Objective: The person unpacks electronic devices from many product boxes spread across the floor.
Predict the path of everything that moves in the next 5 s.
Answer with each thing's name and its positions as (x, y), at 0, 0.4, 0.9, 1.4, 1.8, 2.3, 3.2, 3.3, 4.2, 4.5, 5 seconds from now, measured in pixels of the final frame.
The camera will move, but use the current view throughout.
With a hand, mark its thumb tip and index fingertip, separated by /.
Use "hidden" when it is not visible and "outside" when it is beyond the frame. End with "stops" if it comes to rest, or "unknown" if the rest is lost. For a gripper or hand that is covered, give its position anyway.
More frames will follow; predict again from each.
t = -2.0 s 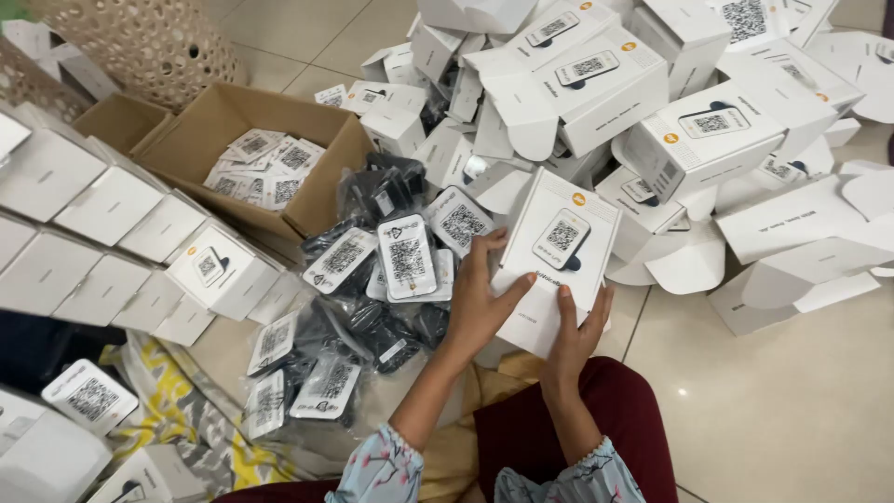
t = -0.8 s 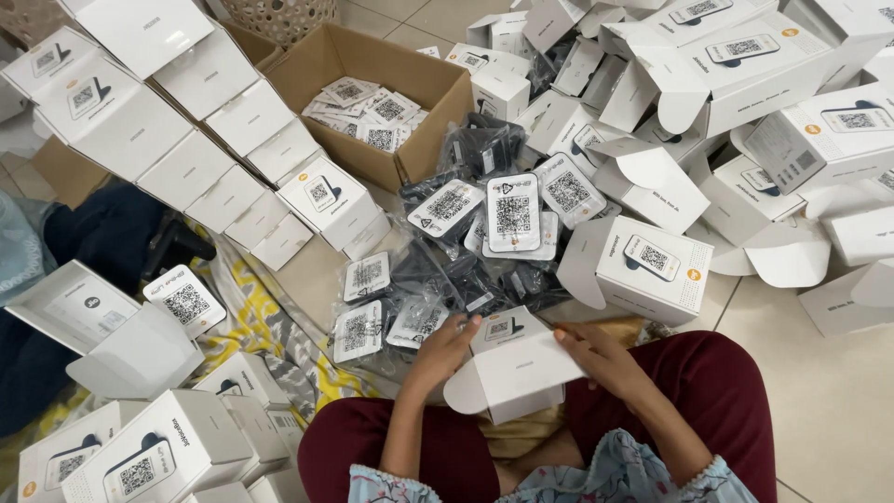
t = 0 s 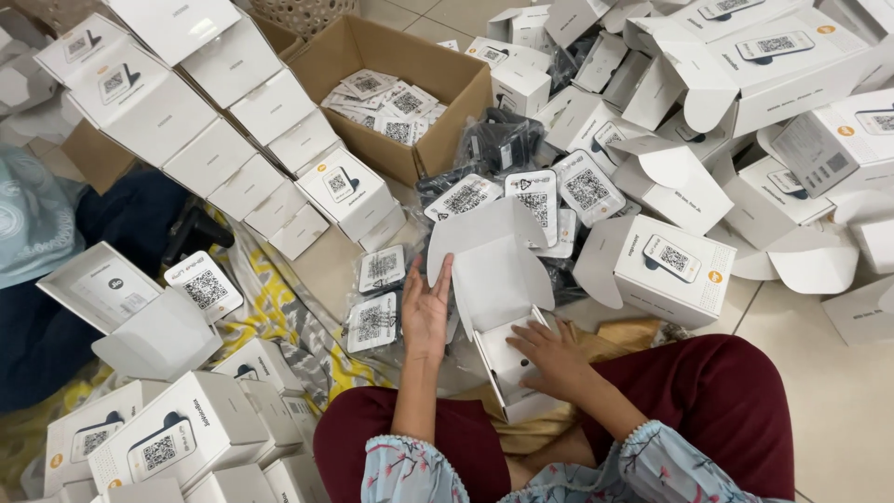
white product box: (517, 361) (519, 354) (526, 343) (538, 343) (551, 357) stops
QR code card: hidden hidden hidden hidden hidden hidden hidden hidden (401, 141) (389, 112) (464, 123)
left hand: (418, 272)/(424, 255) (440, 269)/(427, 261) (499, 296)/(482, 269) (502, 294)/(487, 273) (476, 273)/(466, 257) (437, 250)/(429, 233) (426, 219)/(413, 186) (425, 221)/(414, 187) (423, 221)/(411, 187) (425, 225)/(414, 192) (425, 199)/(418, 186)
right hand: (527, 385)/(508, 337) (520, 376)/(504, 321) (528, 366)/(519, 313) (518, 347)/(517, 310) (420, 206)/(416, 172) (417, 182)/(420, 168) (436, 176)/(429, 141) (435, 175)/(430, 137) (414, 153)/(416, 141) (403, 129)/(404, 126) (490, 162)/(492, 157)

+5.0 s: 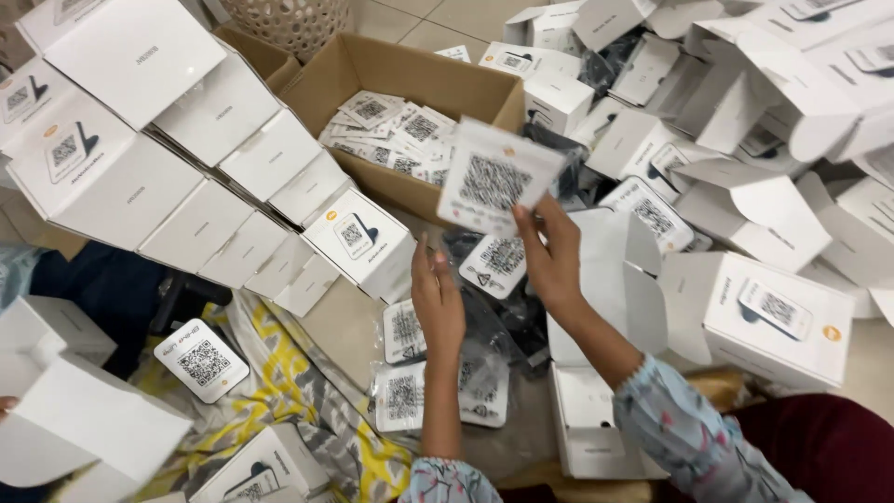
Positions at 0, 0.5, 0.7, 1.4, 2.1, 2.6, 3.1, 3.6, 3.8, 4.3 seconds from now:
QR code card: (497, 180) (615, 447) (611, 460) (457, 454) (462, 446) (526, 469) stops
bagged QR speaker device: (481, 388) (481, 388) (481, 388) (487, 404) (533, 454) (605, 464) (624, 502) (622, 479) (611, 476) (590, 446)
left hand: (438, 253)/(426, 233) (588, 403)/(573, 382) (569, 417)/(550, 380) (410, 397)/(416, 363) (412, 396)/(410, 360) (573, 405)/(568, 396) (592, 423)/(594, 416) (613, 449)/(573, 386) (600, 432)/(570, 380) (559, 410)/(539, 390)
right hand: (517, 207)/(517, 199) (628, 444)/(638, 409) (626, 459)/(641, 399) (509, 437)/(529, 399) (551, 453)/(565, 413) (626, 452)/(630, 403) (633, 473)/(622, 422) (624, 402)/(657, 338) (635, 398)/(633, 367) (614, 403)/(607, 404)

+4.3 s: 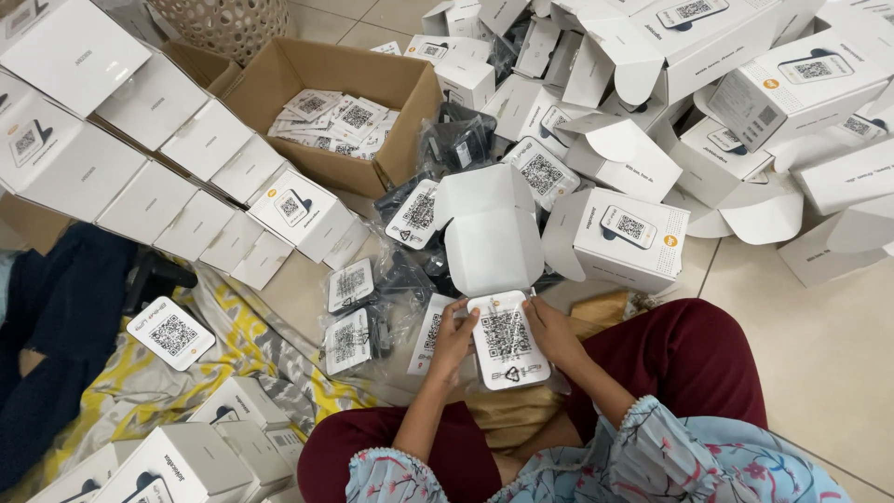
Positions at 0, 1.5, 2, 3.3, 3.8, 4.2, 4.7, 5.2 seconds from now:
white product box: (503, 324) (503, 324) (503, 324) (514, 325) (509, 330) (516, 322) (520, 335) (514, 337)
QR code card: (432, 334) (432, 334) (432, 334) (515, 333) (509, 335) (513, 334) (520, 356) (517, 366)
left hand: (478, 312)/(468, 303) (472, 370)/(482, 322) (471, 369)/(486, 324) (505, 352)/(483, 322) (484, 293)/(463, 278) (498, 321)/(472, 282) (488, 353)/(472, 303) (447, 341)/(445, 318)
right hand: (525, 303)/(524, 309) (544, 380)/(521, 326) (516, 358)/(510, 334) (531, 342)/(546, 310) (524, 346)/(545, 306) (525, 344)/(548, 311) (533, 340)/(544, 313) (558, 339)/(544, 321)

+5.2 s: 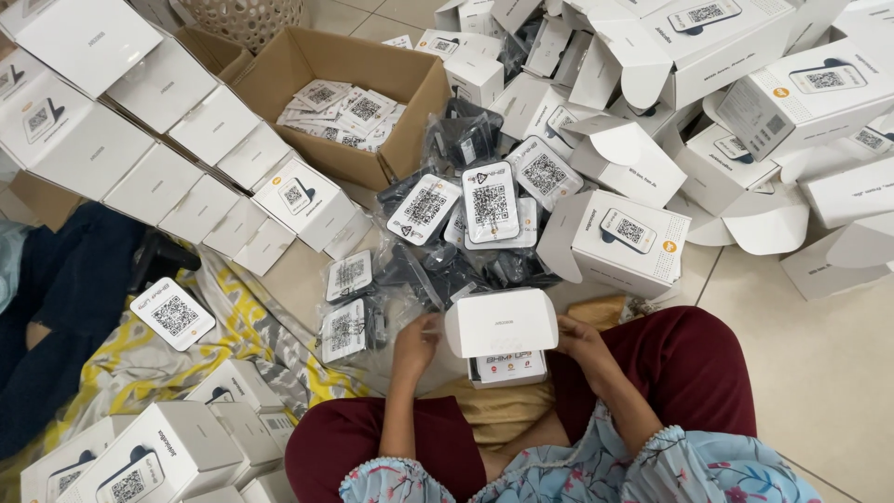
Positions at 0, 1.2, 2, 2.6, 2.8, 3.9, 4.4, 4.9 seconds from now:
white product box: (504, 335) (509, 350) (492, 324) (492, 317) (495, 315) (483, 351) (269, 315) (262, 268)
left hand: (442, 336)/(442, 313) (482, 328)/(472, 330) (452, 301)/(455, 315) (452, 303)/(456, 302) (467, 315)/(460, 303) (480, 366)/(466, 311) (293, 328)/(252, 302) (303, 299)/(255, 277)
right hand: (553, 341)/(539, 321) (533, 331)/(546, 319) (538, 295)/(537, 299) (526, 315)/(531, 302) (518, 325)/(526, 303) (494, 379)/(523, 318) (309, 337)/(298, 273) (333, 317)/(322, 289)

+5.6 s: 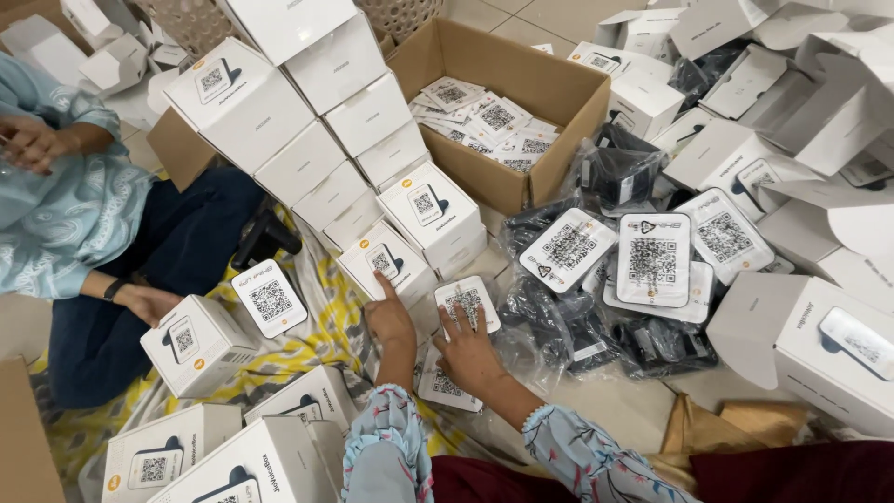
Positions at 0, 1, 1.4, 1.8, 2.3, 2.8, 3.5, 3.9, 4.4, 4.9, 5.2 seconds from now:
white product box: (827, 349) (798, 348) (777, 340) (682, 381) (597, 411) (637, 411) (625, 419) (620, 425) (629, 410) (645, 411) (641, 396)
left hand: (392, 306)/(375, 268) (707, 331)/(672, 305) (682, 327)/(666, 322) (675, 443)/(672, 397) (616, 424)/(625, 425) (627, 391)/(632, 382) (599, 428)/(590, 427) (592, 413)/(567, 369) (618, 430)/(583, 379) (621, 424)/(592, 360) (610, 408)/(586, 346)
right hand: (441, 365)/(437, 339) (839, 365)/outside (839, 370)/(845, 373) (762, 413)/(728, 400) (662, 382)/(664, 367) (658, 451)/(681, 411) (746, 322)/(729, 326) (622, 452)/(686, 393) (635, 432)/(686, 365) (657, 435)/(702, 368) (662, 420)/(694, 353)

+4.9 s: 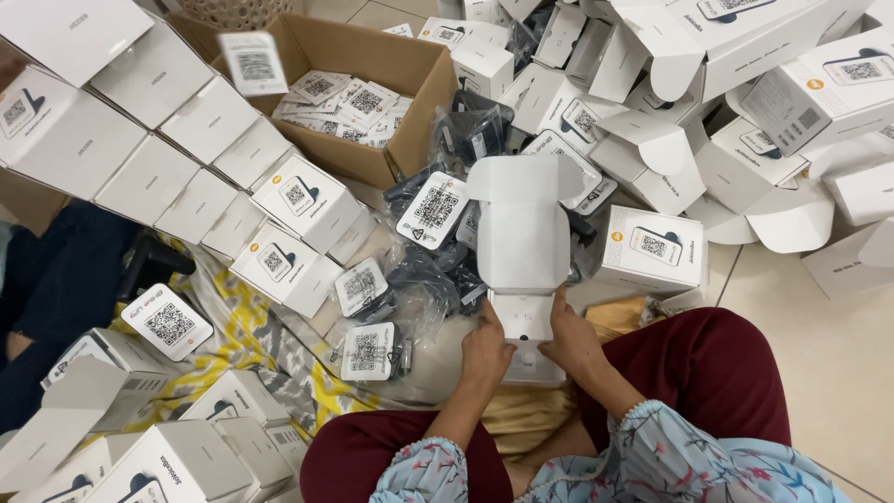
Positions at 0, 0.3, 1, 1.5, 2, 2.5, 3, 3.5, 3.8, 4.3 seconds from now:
bagged QR speaker device: (434, 210) (434, 210) (429, 203) (411, 198) (483, 269) (498, 291) (529, 287) (517, 328) (516, 319) (519, 328)
left hand: (514, 348)/(480, 299) (505, 337)/(474, 289) (464, 321)/(446, 292) (398, 275)/(368, 254) (492, 282)/(452, 238) (470, 308)/(484, 295) (502, 314)/(509, 300) (505, 323)/(491, 317) (510, 334)/(493, 309) (499, 370)/(499, 319)
right hand: (542, 349)/(567, 283) (546, 335)/(559, 271) (418, 230)/(397, 208) (427, 226)/(390, 176) (485, 316)/(482, 231) (511, 320)/(519, 257) (562, 293)/(562, 278) (531, 300)/(539, 297) (523, 305)/(534, 291) (528, 354)/(536, 297)

